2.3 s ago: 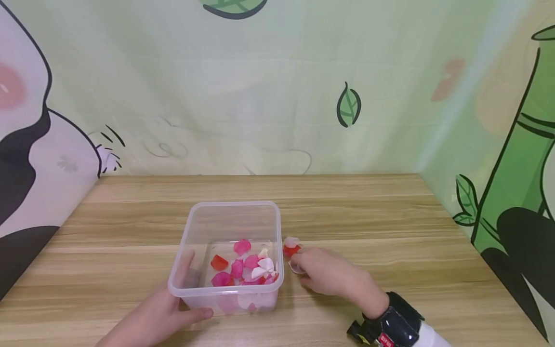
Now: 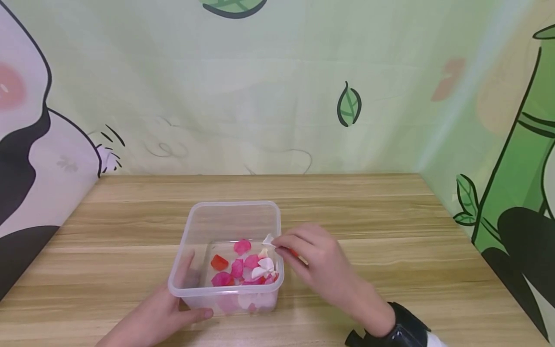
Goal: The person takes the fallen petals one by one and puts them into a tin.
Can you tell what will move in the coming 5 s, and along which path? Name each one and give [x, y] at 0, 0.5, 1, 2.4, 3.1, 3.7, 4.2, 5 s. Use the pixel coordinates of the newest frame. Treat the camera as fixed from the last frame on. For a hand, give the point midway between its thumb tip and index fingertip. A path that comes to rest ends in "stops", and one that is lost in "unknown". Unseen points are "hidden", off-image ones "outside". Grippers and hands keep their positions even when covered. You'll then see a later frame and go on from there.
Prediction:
white petal: [269, 240] [251, 255] stops
pale pink petal: [291, 242] [291, 242] [291, 242] hidden hidden hidden hidden [299, 258]
magenta petal: [292, 259] [292, 259] [292, 259] [292, 259] [294, 260] [295, 261] [297, 270] [297, 270]
right hand: [271, 243] [279, 230] [288, 237] [288, 263] [286, 263] [293, 258] [300, 259] [302, 251]

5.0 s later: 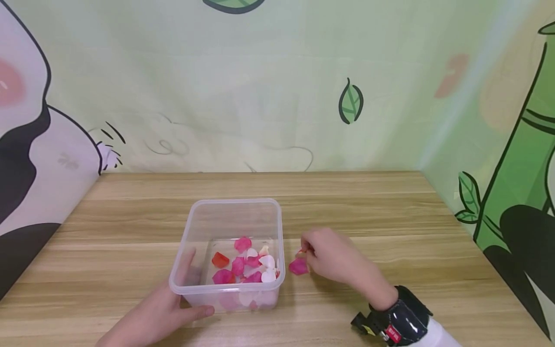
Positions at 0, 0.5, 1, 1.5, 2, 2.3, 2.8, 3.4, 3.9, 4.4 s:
red petal: [302, 254] [302, 245] [305, 241] [284, 239] [266, 263] [255, 274] stops
right hand: [303, 249] [301, 239] [297, 235] [284, 231] [267, 248] [275, 236] [292, 238] [294, 258] [295, 250] [295, 237]

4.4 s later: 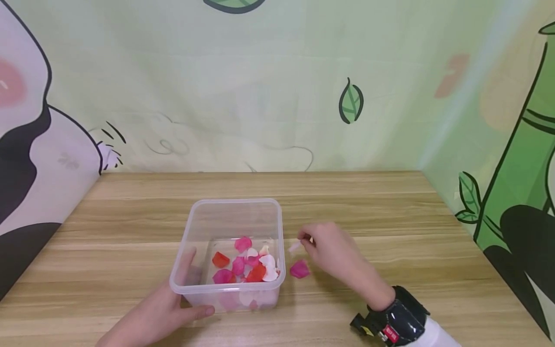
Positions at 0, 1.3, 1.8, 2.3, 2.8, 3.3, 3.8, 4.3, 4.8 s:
pale pink petal: [295, 247] [270, 248] [269, 263] stops
magenta petal: [299, 270] [299, 270] [299, 270] [299, 270] [299, 270] [298, 271] [299, 269] [296, 245] [291, 230]
right hand: [295, 237] [276, 240] [269, 246] [286, 226] [292, 244] [295, 260] [296, 259] [294, 238] [291, 224]

